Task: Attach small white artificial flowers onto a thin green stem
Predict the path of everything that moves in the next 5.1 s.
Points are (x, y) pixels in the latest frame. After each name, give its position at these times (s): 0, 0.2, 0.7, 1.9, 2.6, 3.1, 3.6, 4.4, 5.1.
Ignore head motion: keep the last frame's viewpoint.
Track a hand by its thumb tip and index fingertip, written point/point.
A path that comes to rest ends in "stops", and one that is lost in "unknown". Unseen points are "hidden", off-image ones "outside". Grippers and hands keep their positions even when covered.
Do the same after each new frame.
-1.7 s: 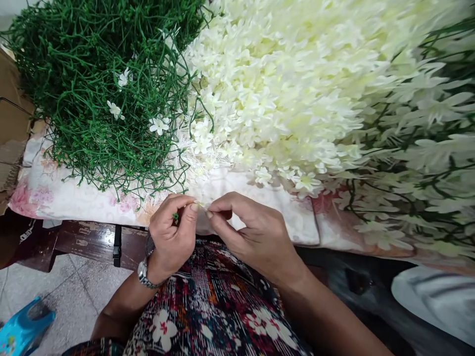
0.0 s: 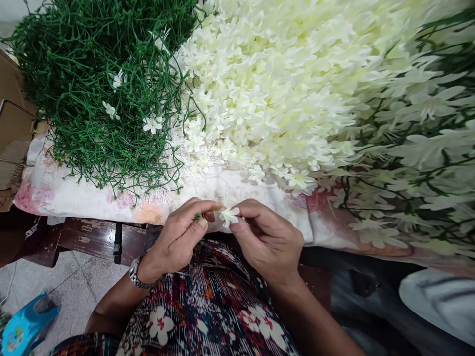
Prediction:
thin green stem: (197, 216) (203, 219) (218, 224) (217, 225) (215, 224) (216, 227) (212, 220) stops
small white artificial flower: (229, 216) (233, 223) (241, 229) (222, 226) (219, 224) (222, 228) (217, 220) (214, 219) (215, 217)
left hand: (208, 219)/(225, 208) (210, 223)/(218, 197) (220, 227)/(223, 228) (215, 224)/(223, 226) (213, 222)/(219, 225) (214, 229)/(221, 226) (209, 221)/(218, 226) (209, 217)/(214, 225) (207, 219)/(216, 221)
right hand: (231, 221)/(230, 221) (237, 228)/(235, 226) (246, 234)/(245, 235) (231, 229)/(224, 231) (225, 227)/(220, 228) (232, 234)/(223, 233) (226, 224)/(220, 225) (221, 221)/(216, 223) (223, 219)/(219, 219)

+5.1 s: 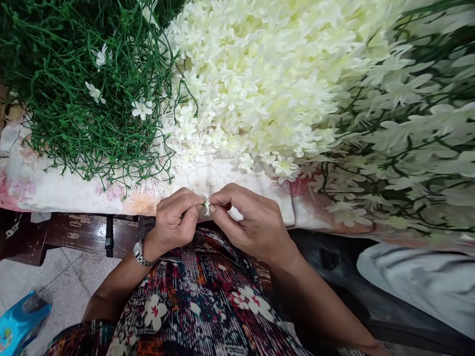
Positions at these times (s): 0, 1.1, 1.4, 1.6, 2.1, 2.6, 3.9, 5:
thin green stem: (203, 205) (194, 194) (195, 200) (187, 207) (165, 195) (164, 193) (231, 183) (220, 197)
small white artificial flower: (207, 205) (180, 217) (149, 211) (150, 214) (142, 214) (142, 215) (193, 195) (193, 228)
small white artificial flower: hidden hidden hidden hidden hidden hidden (259, 194) (224, 197)
left hand: (199, 207)/(207, 209) (173, 216)/(179, 213) (187, 204)/(181, 202) (192, 210)/(194, 213) (171, 196)/(172, 199) (169, 193)/(170, 198) (241, 196)/(233, 189) (221, 204)/(224, 204)
right hand: (215, 206)/(210, 207) (200, 215)/(197, 213) (199, 218)/(193, 211) (191, 220)/(188, 217) (209, 191)/(207, 190) (190, 182)/(190, 188) (265, 202)/(266, 204) (233, 202)/(228, 201)

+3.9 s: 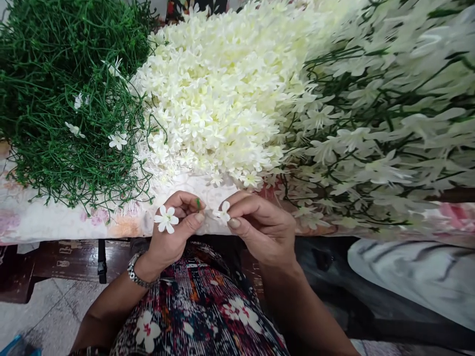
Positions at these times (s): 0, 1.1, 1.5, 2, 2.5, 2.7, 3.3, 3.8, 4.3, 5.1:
thin green stem: (198, 205) (192, 217) (191, 222) (183, 219) (181, 222) (178, 219) (184, 224) (178, 235) (177, 252) (173, 248)
small white artificial flower: (166, 219) (170, 249) (159, 248) (152, 243) (152, 248) (147, 239) (158, 252) (172, 256) (181, 264) (178, 257)
small white artificial flower: (223, 213) (196, 217) (196, 223) (195, 221) (190, 228) (188, 224) (190, 227) (204, 226) (196, 227) (191, 227)
left hand: (206, 217)/(201, 210) (194, 224)/(196, 224) (192, 229)/(191, 230) (188, 227)/(189, 224) (188, 226)/(190, 225) (183, 223)/(185, 223) (187, 228)/(190, 230) (187, 231)/(196, 223) (186, 233)/(193, 228) (184, 233)/(184, 242)
right hand: (229, 219)/(229, 222) (204, 221)/(198, 221) (204, 226)/(198, 224) (204, 226)/(198, 225) (198, 227)/(194, 228) (195, 231)/(191, 227) (197, 228)/(194, 229) (210, 229)/(209, 231) (205, 230)/(200, 233) (198, 229)/(195, 234)

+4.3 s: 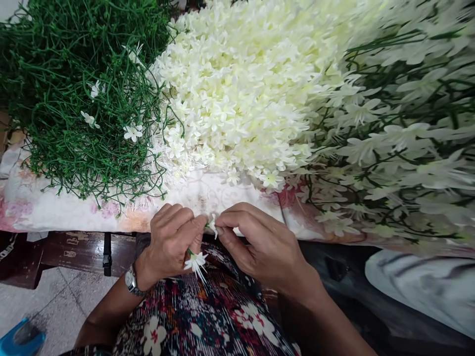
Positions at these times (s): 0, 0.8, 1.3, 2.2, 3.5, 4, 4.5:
thin green stem: (191, 249) (186, 244) (186, 241) (179, 236) (170, 236) (177, 238) (177, 238)
small white artificial flower: (195, 262) (191, 255) (192, 251) (184, 246) (174, 248) (184, 249) (183, 247)
small white artificial flower: (212, 224) (207, 224) (203, 220) (200, 217) (194, 218) (192, 213) (189, 213)
left hand: (201, 229)/(208, 225) (198, 229)/(198, 239) (193, 226)/(192, 237) (190, 219)/(194, 224) (183, 220)/(189, 223) (185, 218)/(190, 221) (182, 217)/(187, 224)
right hand: (224, 228)/(219, 231) (214, 226)/(211, 232) (210, 223)/(208, 227) (209, 220)/(202, 221) (208, 223)/(199, 214) (202, 214)/(195, 217) (198, 217)/(190, 219)

